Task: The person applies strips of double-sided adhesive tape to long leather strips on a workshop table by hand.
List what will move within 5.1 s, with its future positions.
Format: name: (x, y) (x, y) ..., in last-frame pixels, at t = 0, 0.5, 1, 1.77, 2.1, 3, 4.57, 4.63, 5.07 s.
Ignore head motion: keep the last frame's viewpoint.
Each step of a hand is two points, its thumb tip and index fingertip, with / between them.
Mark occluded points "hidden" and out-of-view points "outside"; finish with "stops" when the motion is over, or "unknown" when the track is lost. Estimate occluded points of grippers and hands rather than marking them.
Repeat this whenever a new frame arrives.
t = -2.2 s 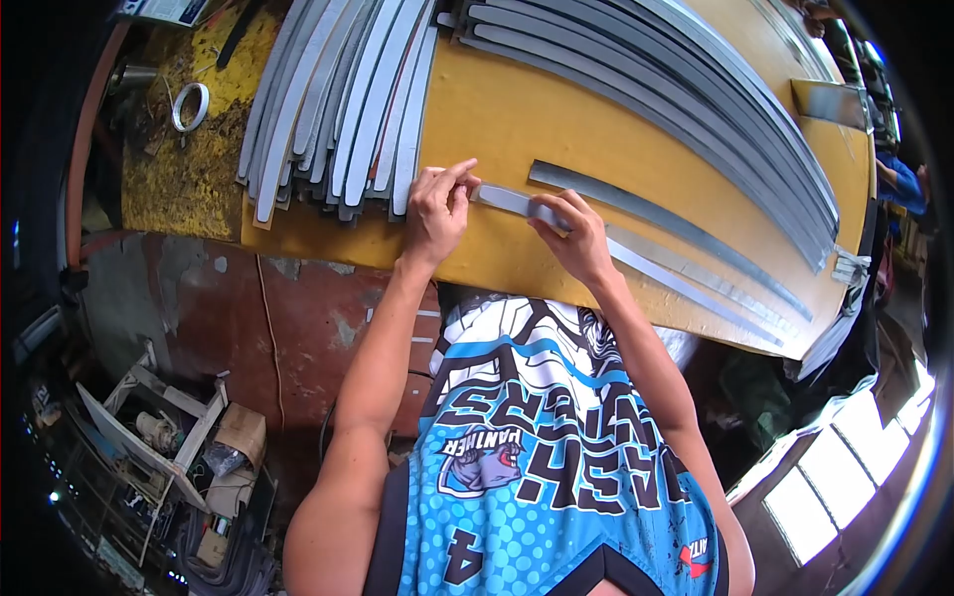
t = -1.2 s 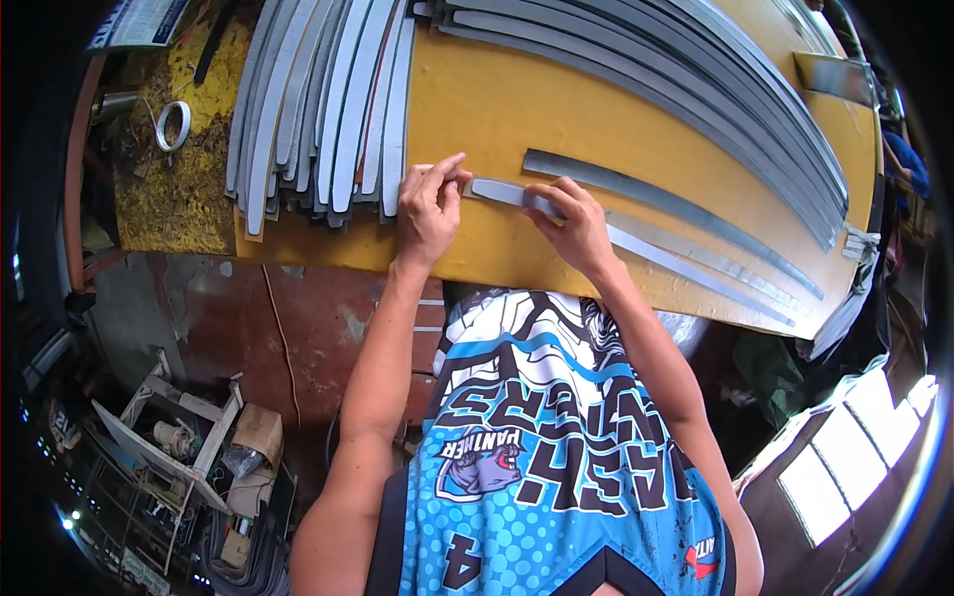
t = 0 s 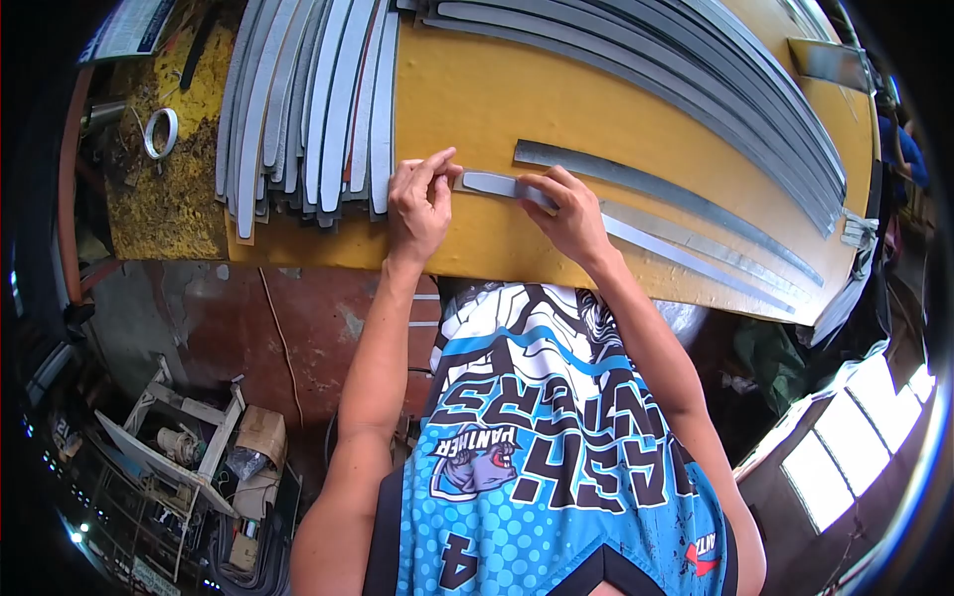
long light gray strip: (660, 247) (659, 247) (659, 248) (660, 249) (669, 250) (684, 253) stops
right hand: (525, 203)/(523, 183) (525, 201)/(523, 181) (525, 202)/(523, 181) (524, 204)/(522, 183) (526, 206)/(528, 185) (590, 224)/(596, 206) (603, 220)/(609, 205) stops

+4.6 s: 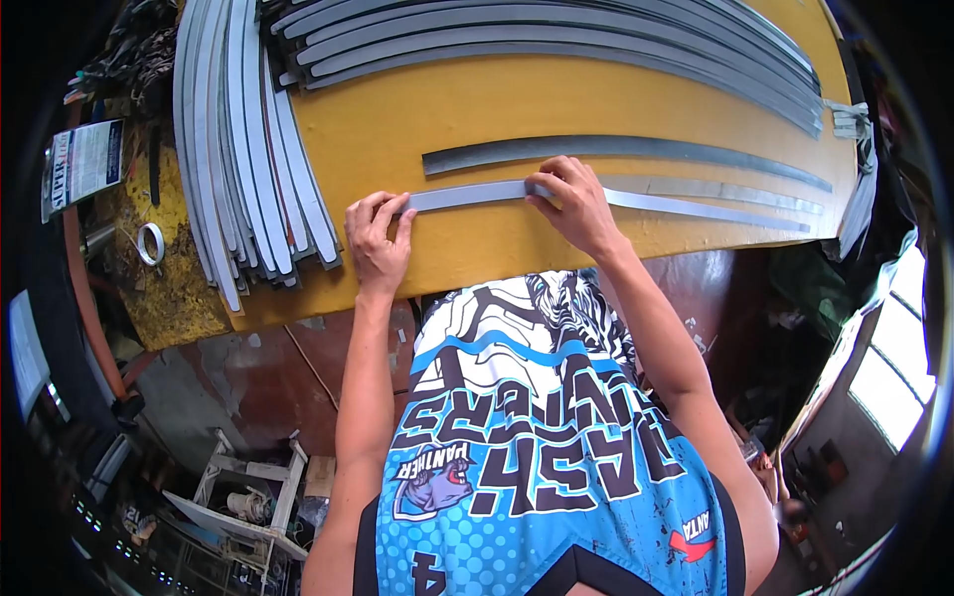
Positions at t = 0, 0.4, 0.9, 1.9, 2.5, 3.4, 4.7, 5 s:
long light gray strip: (634, 201) (632, 201) (633, 201) (630, 201) (649, 205) (652, 189) stops
left hand: (410, 212)/(404, 198) (410, 213)/(403, 198) (410, 213)/(403, 198) (411, 212)/(402, 196) (517, 197)/(518, 180) (527, 199)/(524, 183) stops

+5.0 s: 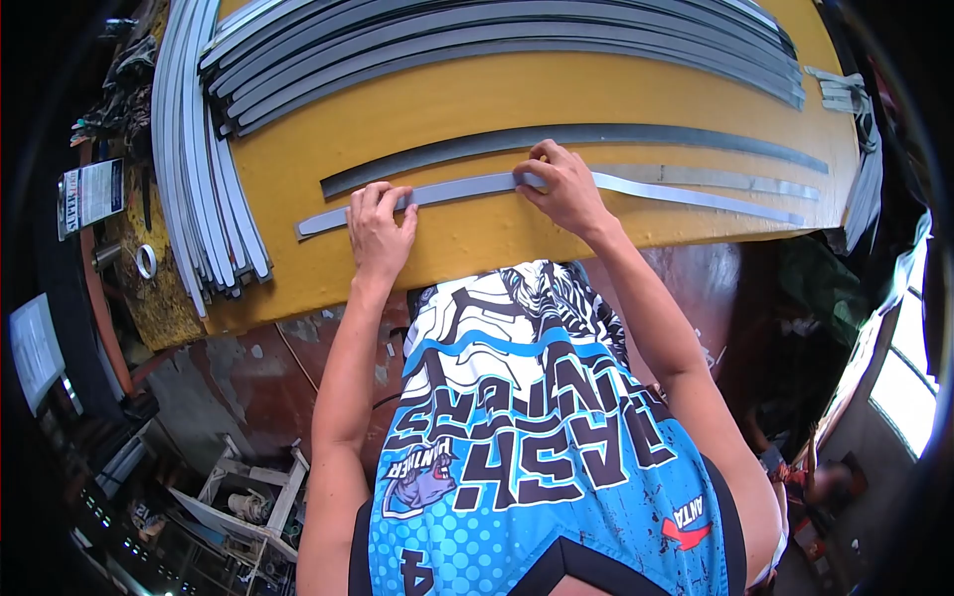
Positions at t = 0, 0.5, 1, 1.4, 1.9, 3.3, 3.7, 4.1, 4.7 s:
long light gray strip: (549, 179) (549, 178) (555, 179) (560, 177) (559, 177) (578, 177) (572, 176) (576, 174) (604, 174)
left hand: (411, 207)/(406, 192) (484, 196)/(483, 174) (494, 193)/(491, 178) (488, 196)/(485, 181) (489, 195)/(486, 182) (487, 195)/(484, 180) (517, 198)/(525, 184) (574, 184)/(575, 168) (578, 186)/(576, 169)
right hand: (524, 188)/(521, 173) (520, 188)/(519, 174) (579, 191)/(579, 175) (590, 185)/(592, 173) (592, 184)/(591, 171) (587, 183)/(589, 173) (586, 182)/(588, 173) (587, 182)/(586, 168) (666, 189)/(667, 174)

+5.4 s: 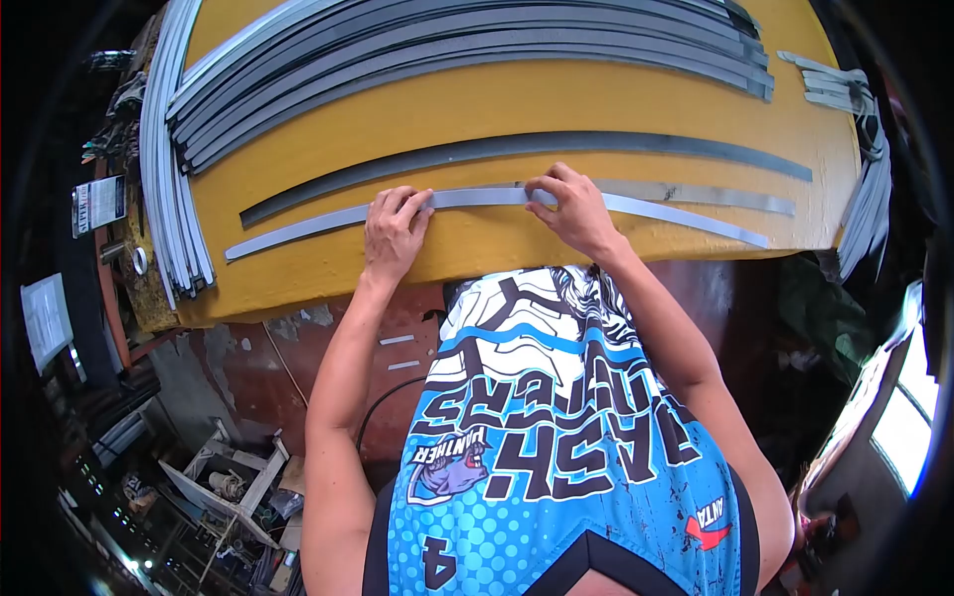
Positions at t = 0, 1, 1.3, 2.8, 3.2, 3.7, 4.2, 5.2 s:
long light gray strip: (462, 197) (463, 195) (466, 196) (494, 191) (503, 193) (507, 191) (514, 190) (529, 190)
left hand: (428, 210)/(426, 194) (430, 211)/(430, 197) (431, 211)/(431, 196) (510, 200)/(510, 186) (508, 201)/(511, 186) unknown
right hand: (531, 206)/(532, 191) (534, 200)/(533, 186) (534, 199)/(533, 186) (605, 200)/(608, 184) (613, 199)/(615, 184) (615, 199)/(616, 182) unknown

